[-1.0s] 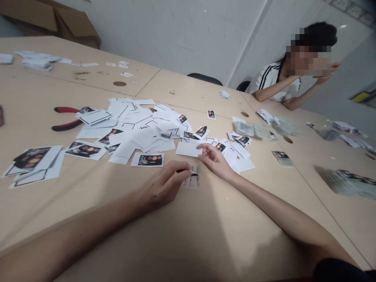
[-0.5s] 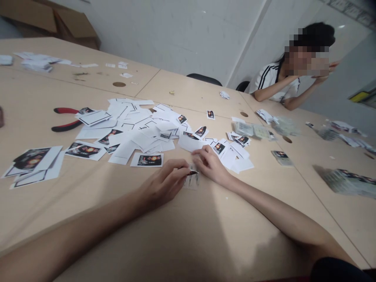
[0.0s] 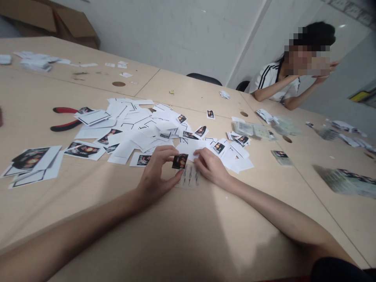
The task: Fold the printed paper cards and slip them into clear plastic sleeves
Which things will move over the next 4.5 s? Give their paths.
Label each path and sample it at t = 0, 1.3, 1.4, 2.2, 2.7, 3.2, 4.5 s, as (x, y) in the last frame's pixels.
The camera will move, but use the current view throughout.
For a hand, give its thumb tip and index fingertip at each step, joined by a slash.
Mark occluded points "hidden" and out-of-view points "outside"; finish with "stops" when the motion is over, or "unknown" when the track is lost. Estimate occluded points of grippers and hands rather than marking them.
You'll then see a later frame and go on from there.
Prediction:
printed picture label: (180, 161) (191, 164) (190, 163) (191, 161) (190, 160) (191, 165) (200, 149)
left hand: (181, 172)/(180, 157) (181, 170)/(180, 166) (180, 167)/(176, 166) (182, 164)/(181, 168) (181, 161)/(180, 163) (184, 165)/(183, 167) (186, 196)/(190, 165)
right hand: (197, 160)/(194, 154) (200, 166)/(197, 164) (201, 166)/(197, 164) (203, 158)/(204, 153) (202, 160)/(204, 149) (190, 173)/(192, 157) (202, 156)/(202, 150)

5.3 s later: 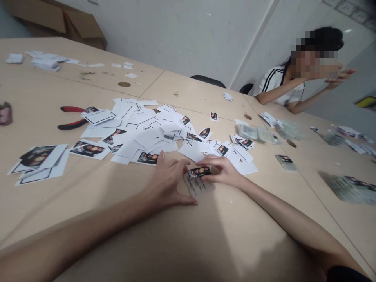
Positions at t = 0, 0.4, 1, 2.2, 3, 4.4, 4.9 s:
printed picture label: (200, 172) (200, 178) (200, 180) (200, 180) (200, 179) (200, 179) (200, 183)
clear plastic case: (197, 183) (202, 187) (202, 188) stops
left hand: (196, 204)/(193, 166) (197, 206)/(197, 175) (195, 204)/(200, 175) (189, 193)/(198, 177) (190, 179)/(198, 180) (197, 187)/(197, 177) (197, 191)/(194, 182)
right hand: (202, 181)/(195, 166) (205, 187)/(196, 174) (205, 188)/(195, 177) (204, 188)/(195, 177) (204, 188)/(195, 176) (205, 189)/(195, 176) (205, 192)/(193, 180)

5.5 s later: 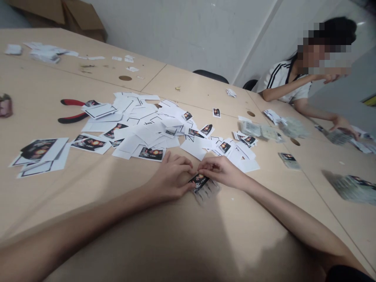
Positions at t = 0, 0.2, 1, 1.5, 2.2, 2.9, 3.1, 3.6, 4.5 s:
clear plastic case: (204, 189) (204, 189) (203, 189) (202, 189) (202, 190) (203, 189) (205, 188) (211, 185) (212, 185)
left hand: (195, 185)/(195, 177) (195, 185)/(195, 177) (196, 185)/(195, 177) (196, 186)/(195, 177) (196, 186)/(195, 177) (197, 186)/(195, 178) (198, 195)/(197, 180) (196, 195)/(200, 186) (196, 202)/(204, 185)
right hand: (201, 174)/(199, 175) (202, 173)/(201, 175) (206, 170)/(200, 168) (205, 170)/(200, 168) (205, 171)/(199, 168) (207, 171)/(200, 164) (206, 171)/(199, 163) (205, 171)/(198, 165) (205, 169)/(198, 160)

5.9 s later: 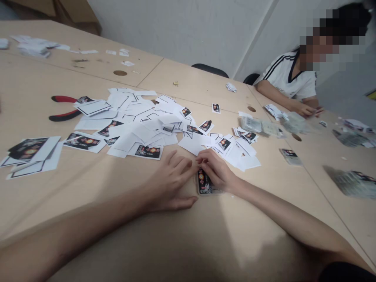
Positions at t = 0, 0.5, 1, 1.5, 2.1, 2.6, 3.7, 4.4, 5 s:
left hand: (196, 198)/(203, 169) (197, 204)/(203, 175) (194, 216)/(205, 192) (198, 223)/(207, 202) (198, 225)/(204, 206) (199, 230)/(214, 199) (196, 208)/(201, 187) (196, 228)/(217, 202) (196, 208)/(203, 196)

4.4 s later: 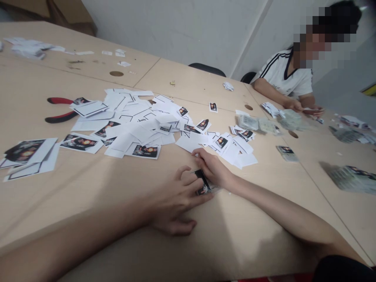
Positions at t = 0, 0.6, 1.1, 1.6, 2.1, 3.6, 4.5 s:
printed picture label: (203, 182) (201, 184) (200, 188) (201, 186) (197, 180) (208, 182) (215, 187)
clear plastic case: (207, 183) (205, 184) (204, 187) (205, 185) (201, 176) (202, 181) (208, 185)
left hand: (193, 225)/(214, 199) (194, 206)/(200, 194) (186, 185)/(186, 179) (189, 189)/(195, 180) (191, 192)/(191, 180) (191, 217)/(210, 191) (193, 225)/(211, 198)
right hand: (197, 159)/(193, 158) (197, 160)/(191, 159) (197, 162)/(190, 161) (198, 161)/(191, 160) (201, 198)/(206, 161) (212, 173)/(204, 157) (207, 194)/(202, 158)

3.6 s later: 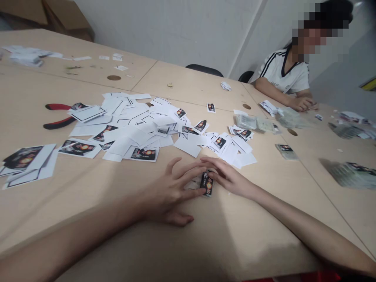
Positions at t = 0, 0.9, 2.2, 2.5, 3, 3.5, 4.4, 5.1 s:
printed picture label: (207, 183) (214, 189) (216, 192) (215, 192) (214, 190) (215, 186) (214, 183) (215, 181)
clear plastic case: (201, 183) (207, 186) (209, 189) (209, 189) (207, 187) (208, 183) stops
left hand: (191, 219)/(209, 192) (193, 228)/(211, 200) (194, 232)/(211, 207) (194, 231)/(210, 206) (194, 230)/(210, 204) (196, 228)/(210, 202) (196, 225)/(209, 200) (196, 224)/(208, 199)
right hand: (211, 174)/(202, 158) (206, 195)/(200, 159) (206, 191)/(200, 161) (213, 173)/(202, 159) (209, 181)/(200, 161) (205, 194)/(199, 163) (206, 185)/(199, 164) (206, 188)/(199, 164)

